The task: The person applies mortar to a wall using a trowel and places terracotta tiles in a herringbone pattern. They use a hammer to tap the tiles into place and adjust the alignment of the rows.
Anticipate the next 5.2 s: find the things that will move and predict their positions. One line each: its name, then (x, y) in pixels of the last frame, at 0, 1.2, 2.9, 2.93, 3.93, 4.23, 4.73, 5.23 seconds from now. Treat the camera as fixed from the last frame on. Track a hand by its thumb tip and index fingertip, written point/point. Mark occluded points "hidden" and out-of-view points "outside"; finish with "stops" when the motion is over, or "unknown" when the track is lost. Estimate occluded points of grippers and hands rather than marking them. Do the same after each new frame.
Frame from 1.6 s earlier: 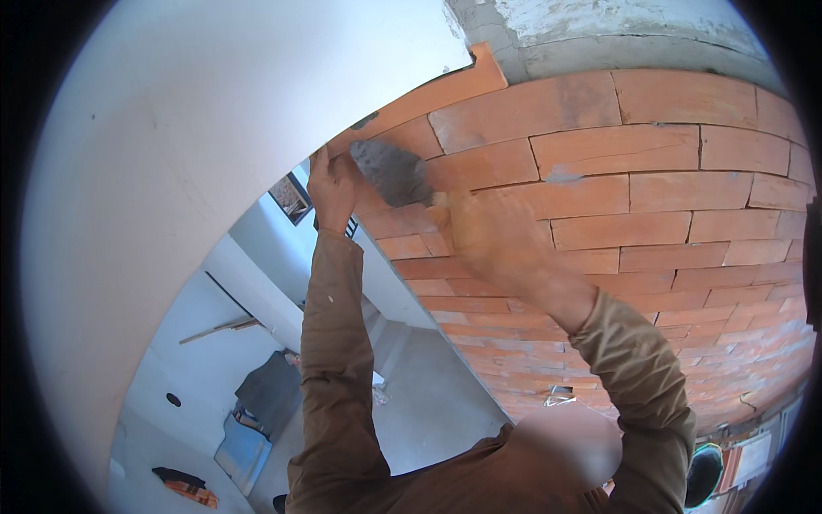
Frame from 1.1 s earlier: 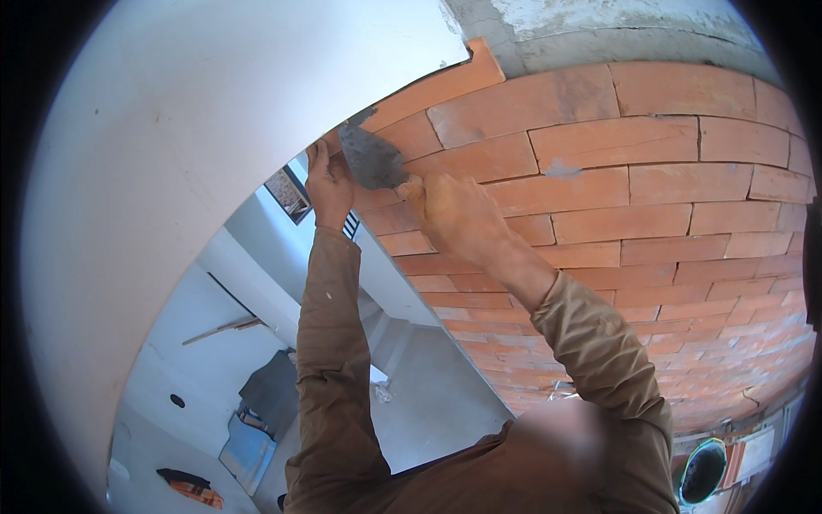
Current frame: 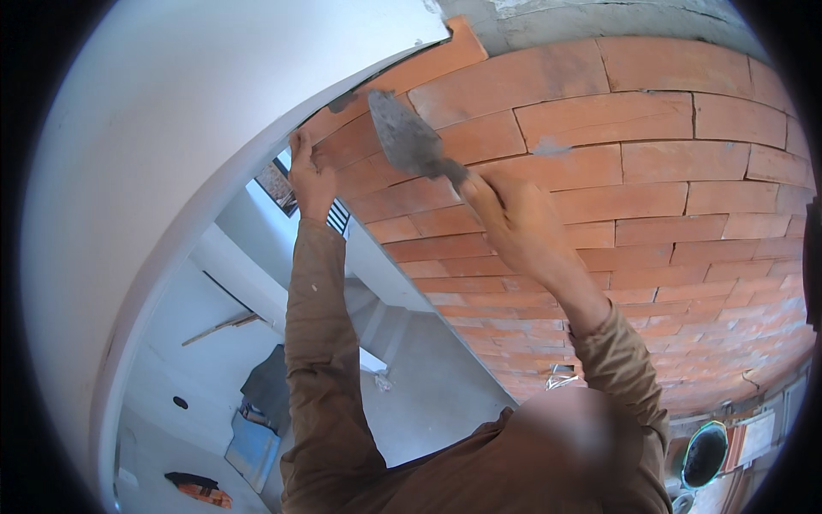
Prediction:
pointed steel trowel with wooden handle: (419, 148) hidden (688, 469) (690, 466) (680, 485) (693, 468) (677, 468) (683, 460)
left hand: (314, 157)/(303, 127) (338, 230)/(332, 221) (551, 414)/(540, 412) (551, 415)/(540, 413) (524, 421)/(517, 420) (553, 425)/(542, 423) (558, 427)/(545, 426) (565, 433)/(553, 433)
right hand: (469, 186)/(482, 197) (623, 482)/(620, 485) (684, 490)/(686, 486) (684, 490)/(687, 485) (682, 495)/(682, 498) (694, 479)/(691, 484) (686, 467)/(683, 470) (689, 470)/(685, 475)

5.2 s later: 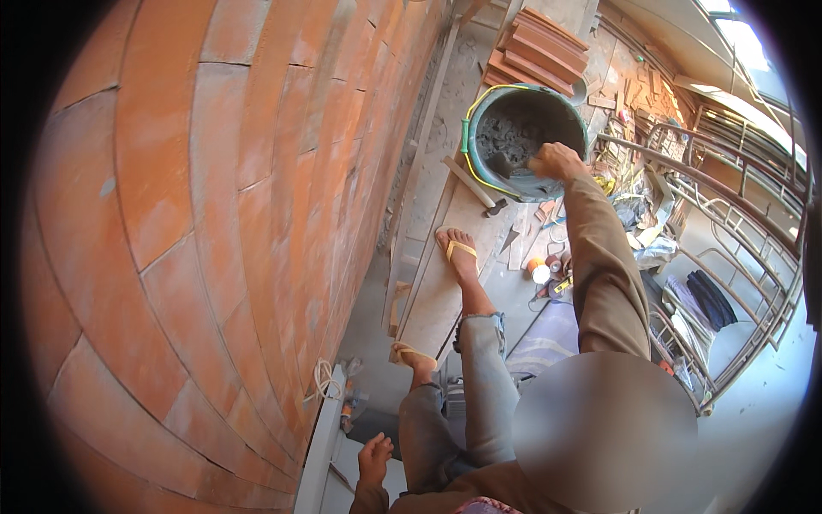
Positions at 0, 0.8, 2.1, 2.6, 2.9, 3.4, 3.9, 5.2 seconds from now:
pointed steel trowel with wooden handle: (509, 166) (345, 393) outside outside outside hidden outside outside
left hand: (384, 441)/(383, 435) (357, 455)/(351, 448) outside outside outside outside outside outside
right hand: (535, 165)/(541, 167) (390, 405)/(385, 399) outside outside outside outside outside outside

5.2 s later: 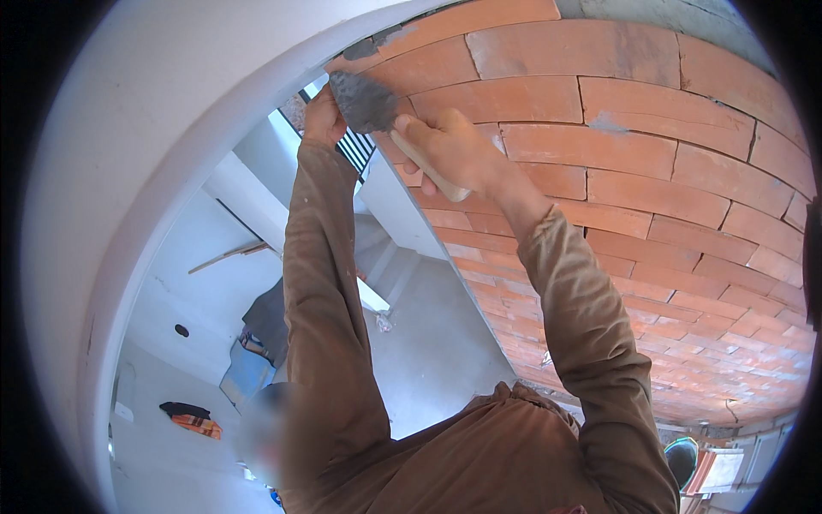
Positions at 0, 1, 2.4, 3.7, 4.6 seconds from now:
pointed steel trowel with wooden handle: (376, 109) (411, 95) (406, 95) (587, 113) (698, 117)
left hand: (338, 78)/(348, 72) (342, 73)/(349, 72) (343, 73)/(349, 73) (335, 81)/(342, 79) (328, 87)/(338, 85)
right hand: (401, 118)/(407, 151) (473, 99)/(451, 126) (473, 97)/(444, 110) (624, 200)/(607, 188) (726, 222)/(729, 175)

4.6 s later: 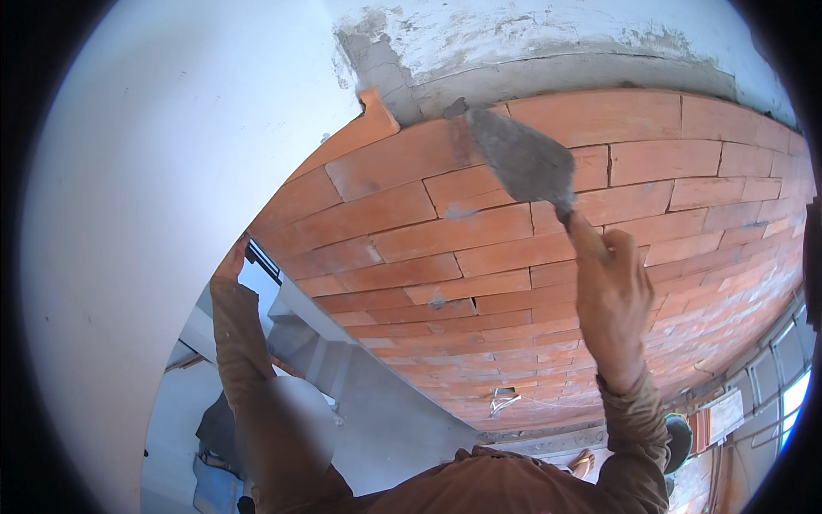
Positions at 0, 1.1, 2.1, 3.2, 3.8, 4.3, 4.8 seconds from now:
pointed steel trowel with wooden handle: (542, 173) (563, 108) (532, 103) (308, 239) (274, 240) (287, 230) (328, 218)
right hand: (591, 254)/(581, 214) (644, 163)/(617, 127) (598, 148)/(570, 110) (338, 287)/(337, 264) (284, 260)/(300, 266) (300, 272)/(306, 254) (375, 273)/(357, 238)

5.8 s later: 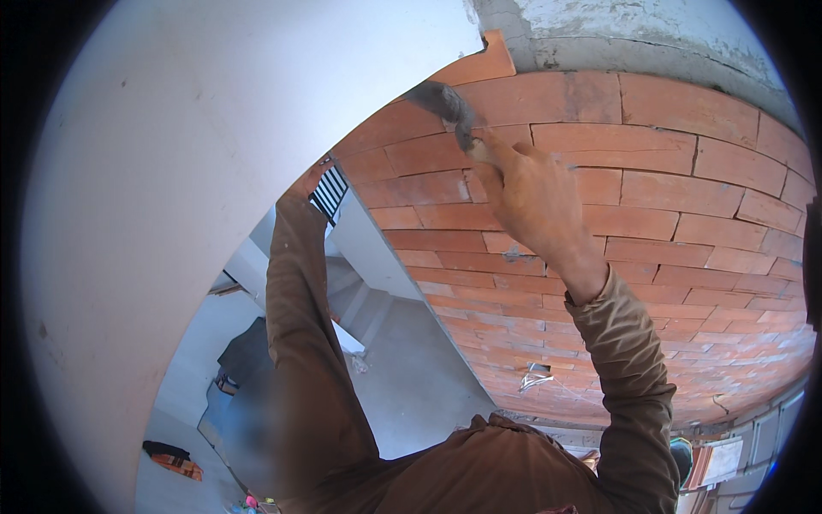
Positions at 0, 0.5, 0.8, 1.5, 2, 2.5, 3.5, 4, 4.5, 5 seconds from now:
pointed steel trowel with wooden handle: (452, 109) (471, 129) (433, 138) (462, 127) (407, 159) (435, 147) (427, 152) (422, 177) (388, 163) (407, 163)
right hand: (484, 162)/(491, 139) (494, 192)/(504, 170) (457, 205)/(471, 172) (488, 183)/(499, 177) (445, 184)/(449, 205) (496, 164)/(471, 185) (493, 166)/(461, 179) (491, 184)/(462, 203) (433, 169)/(422, 195) (460, 167)/(440, 190)

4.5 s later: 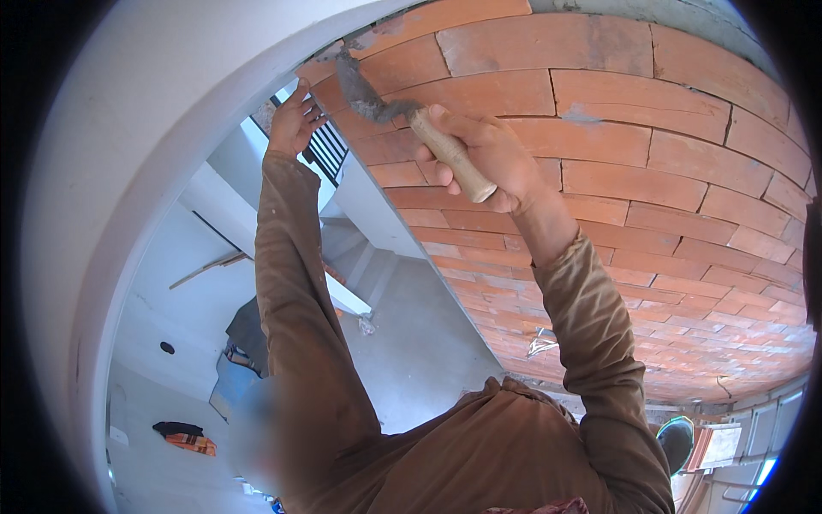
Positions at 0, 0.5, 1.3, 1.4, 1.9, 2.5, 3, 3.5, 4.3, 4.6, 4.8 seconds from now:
pointed steel trowel with wooden handle: (385, 111) (407, 110) (414, 103) (402, 111) (389, 97) (385, 79) (408, 76) (477, 70) (468, 73) (424, 98) (392, 86)
left hand: (303, 78)/(315, 85) (305, 77)/(305, 78) (315, 68)/(314, 70) stops
right hand: (437, 116)/(425, 146) (469, 113)/(446, 140) (473, 111)/(447, 137) (464, 117)/(444, 144) (403, 170)/(412, 151) (383, 125)/(402, 137) (420, 133)/(436, 142) (494, 142)/(497, 155) (483, 148)/(497, 114) (446, 188)/(450, 151) (411, 161)/(413, 140)

